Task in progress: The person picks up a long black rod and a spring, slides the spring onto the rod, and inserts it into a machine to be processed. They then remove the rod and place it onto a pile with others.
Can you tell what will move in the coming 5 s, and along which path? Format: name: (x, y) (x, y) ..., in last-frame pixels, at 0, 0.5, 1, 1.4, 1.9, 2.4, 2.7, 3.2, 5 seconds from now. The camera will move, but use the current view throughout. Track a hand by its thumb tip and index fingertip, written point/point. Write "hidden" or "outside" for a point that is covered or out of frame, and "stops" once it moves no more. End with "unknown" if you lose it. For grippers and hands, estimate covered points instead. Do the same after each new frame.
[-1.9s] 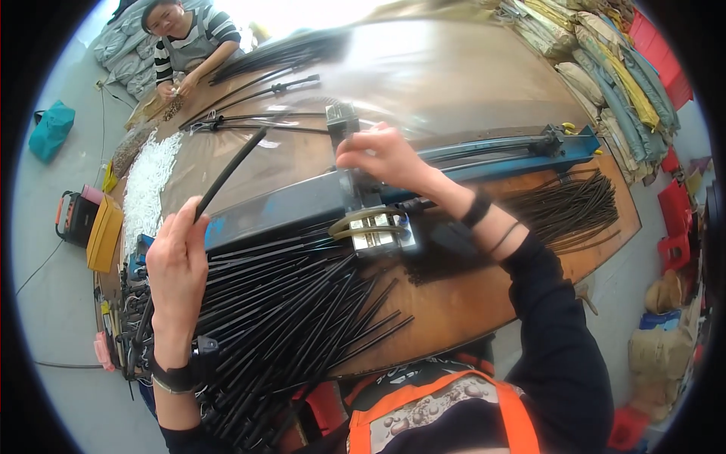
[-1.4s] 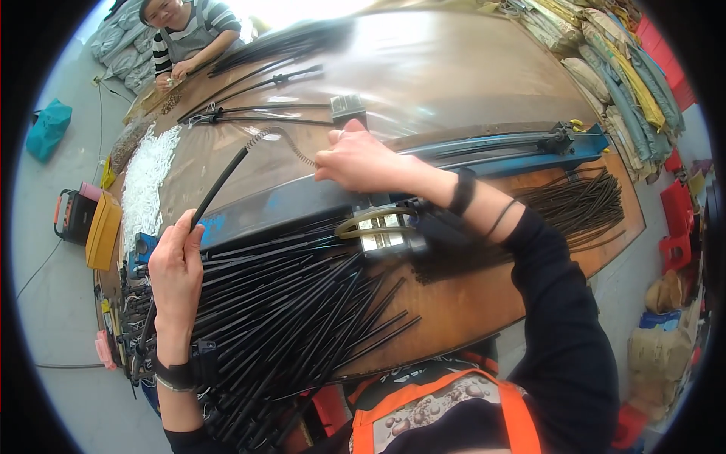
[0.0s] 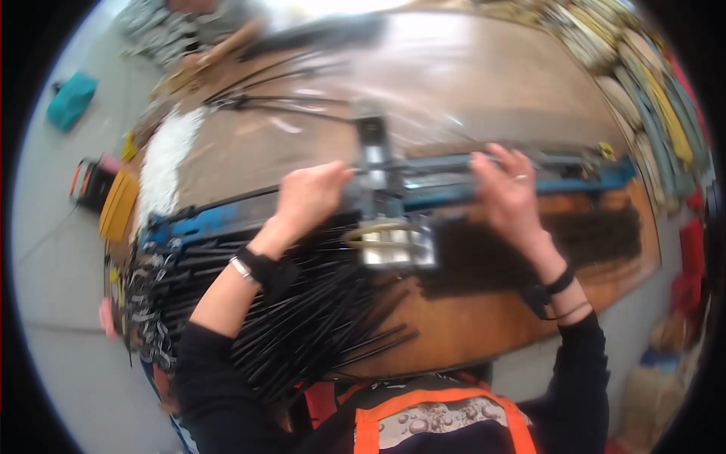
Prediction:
long black rod: (268, 191) (287, 187) (248, 181) (252, 170) (258, 155) (264, 141) stops
long black rod: hidden hidden hidden hidden (283, 423) (328, 420) (418, 357) (561, 210) (281, 330)
long coil spring: hidden hidden hidden hidden hidden (464, 321) (500, 290) (606, 217) (487, 285)
left hand: (350, 175)/(337, 180) (361, 169)/(348, 173) (300, 191)/(295, 187) (344, 361)/(333, 356) (338, 387)/(334, 373) (387, 381)/(391, 358) (430, 351)/(442, 328) (562, 220)/(586, 207) (373, 317)/(410, 286)
right hand: (488, 185)/(482, 170) (464, 225)/(463, 210) (446, 308)/(438, 302) (431, 329)/(422, 328) (417, 340)/(417, 341) (438, 335)/(433, 332) (484, 322)/(481, 299) (610, 228)/(615, 208) (510, 290)/(516, 279)

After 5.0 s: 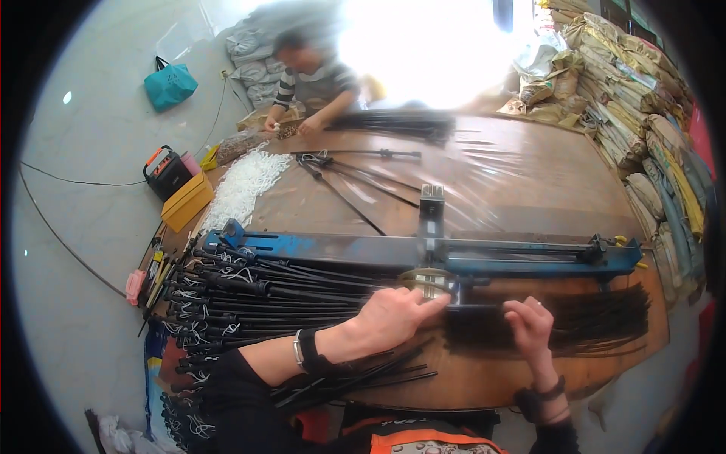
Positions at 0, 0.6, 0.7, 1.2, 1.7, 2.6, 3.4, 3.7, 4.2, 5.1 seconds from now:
long black rod: (352, 311) (362, 302) (364, 300) (400, 279) (363, 215) (304, 226) (352, 230) (349, 234) (344, 234) (391, 229)
long coil spring: (493, 306) (484, 309) (482, 308) (498, 302) (491, 220) (404, 170) (475, 235) (484, 246) (479, 247) hidden
left hand: (417, 315)/(445, 295) (419, 313)/(444, 298) (420, 313)/(443, 299) (431, 302)/(454, 286) (394, 220)/(412, 204) (306, 228)/(311, 212) (364, 238)/(378, 227) (399, 240)/(398, 237) (406, 243)/(398, 240) (419, 235)/(411, 236)
right hand: (509, 310)/(513, 303) (490, 313)/(493, 304) (490, 312)/(492, 303) (506, 305)/(509, 295) (512, 264)/(511, 259) (422, 220)/(422, 216) (513, 236)/(510, 235) (520, 246)/(522, 246) (513, 246)/(515, 247) (490, 283)/(488, 269)

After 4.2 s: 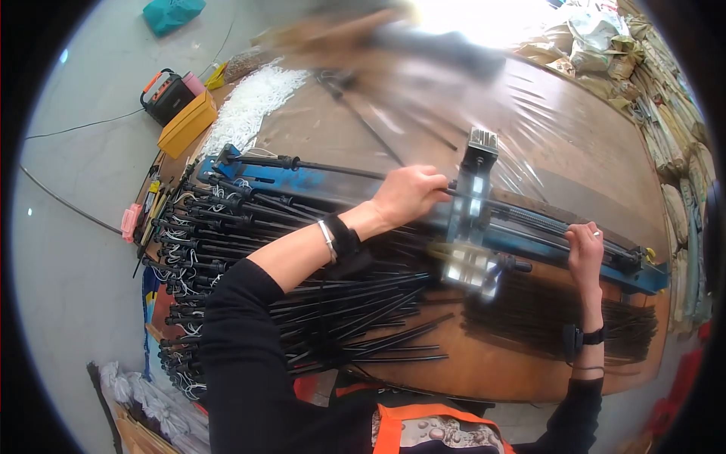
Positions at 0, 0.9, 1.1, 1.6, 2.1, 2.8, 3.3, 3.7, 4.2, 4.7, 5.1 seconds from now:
long black rod: (369, 175) (435, 176) (431, 174) (356, 158) (438, 166) (650, 228) stops
long black rod: hidden hidden hidden hidden hidden hidden (473, 366) (388, 379) (313, 381) (319, 376) (320, 383)
left hand: (448, 196)/(439, 190) (463, 186)/(453, 185) (463, 181)/(457, 180) (391, 182)/(390, 174) (357, 348)/(350, 339) (465, 355)/(473, 338) (473, 372)/(482, 353) (451, 390)/(458, 377) (418, 389)/(422, 380) (361, 408)/(367, 405) (361, 373)/(364, 358)
right hand: (570, 230)/(572, 231) (534, 266)/(537, 250) (528, 260)/(531, 248) (491, 332)/(489, 325) (467, 349)/(461, 345) (531, 334)/(525, 327) (538, 343)/(530, 338) (489, 389)/(493, 372) (448, 378)/(456, 376) (454, 373)/(462, 370) (455, 385)/(465, 381)

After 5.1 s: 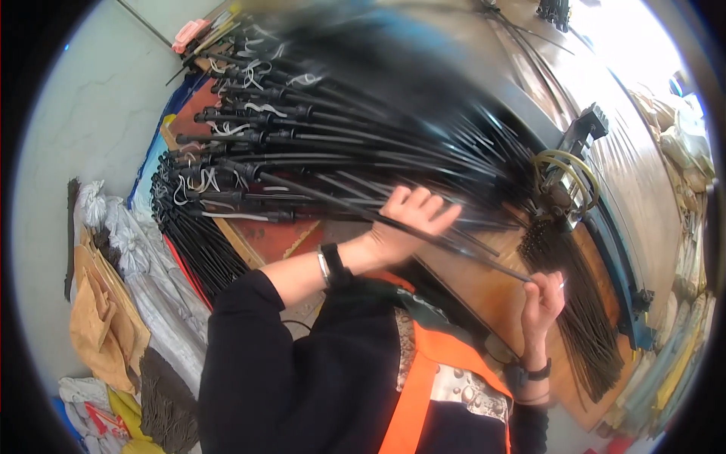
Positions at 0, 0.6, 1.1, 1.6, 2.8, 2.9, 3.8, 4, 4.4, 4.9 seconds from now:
long black rod: (380, 218) hidden hidden (461, 248) (519, 222) (515, 218) (448, 201) (465, 242) (538, 173) (680, 246)
long coil spring: hidden hidden hidden hidden hidden hidden (578, 274) (582, 287) (614, 286) (659, 310)
left hand: (434, 225)/(455, 205) (410, 319)/(429, 310) (600, 325)/(623, 315) (500, 270)/(517, 237) (536, 235)/(551, 230) (532, 233)/(547, 226) (526, 253)/(540, 238) (533, 273)/(542, 259) (580, 252)/(591, 245) (669, 261)/(677, 277)
right hand: (527, 280)/(533, 283) (430, 365)/(442, 361) (604, 382)/(603, 374) (560, 323)/(565, 328) (582, 272)/(599, 263) (571, 280)/(584, 270) (574, 269)/(572, 264) (575, 283)/(578, 272) (596, 284)/(618, 269) (654, 314)/(669, 308)

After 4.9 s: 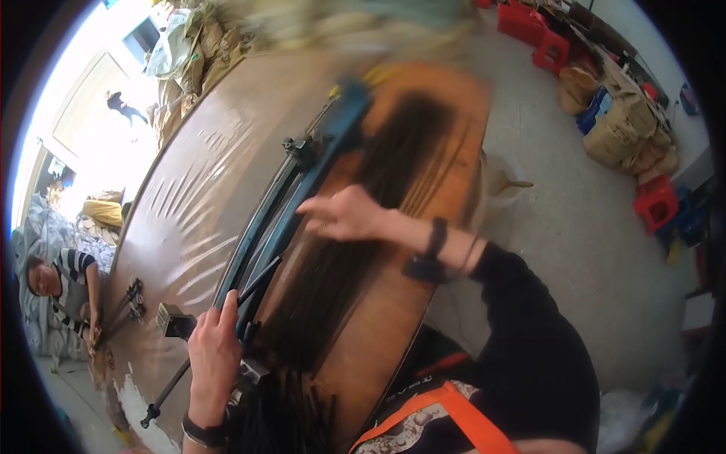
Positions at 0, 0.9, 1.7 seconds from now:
long black rod: (204, 343) (176, 437) (150, 430)
long coil spring: (299, 230) (244, 357) (146, 314)
left hand: (230, 319)/(237, 286) (197, 419)/(193, 399) (154, 425)/(145, 419)
right hand: (309, 235)/(291, 206) (248, 353)/(247, 351) (195, 347)/(191, 343)

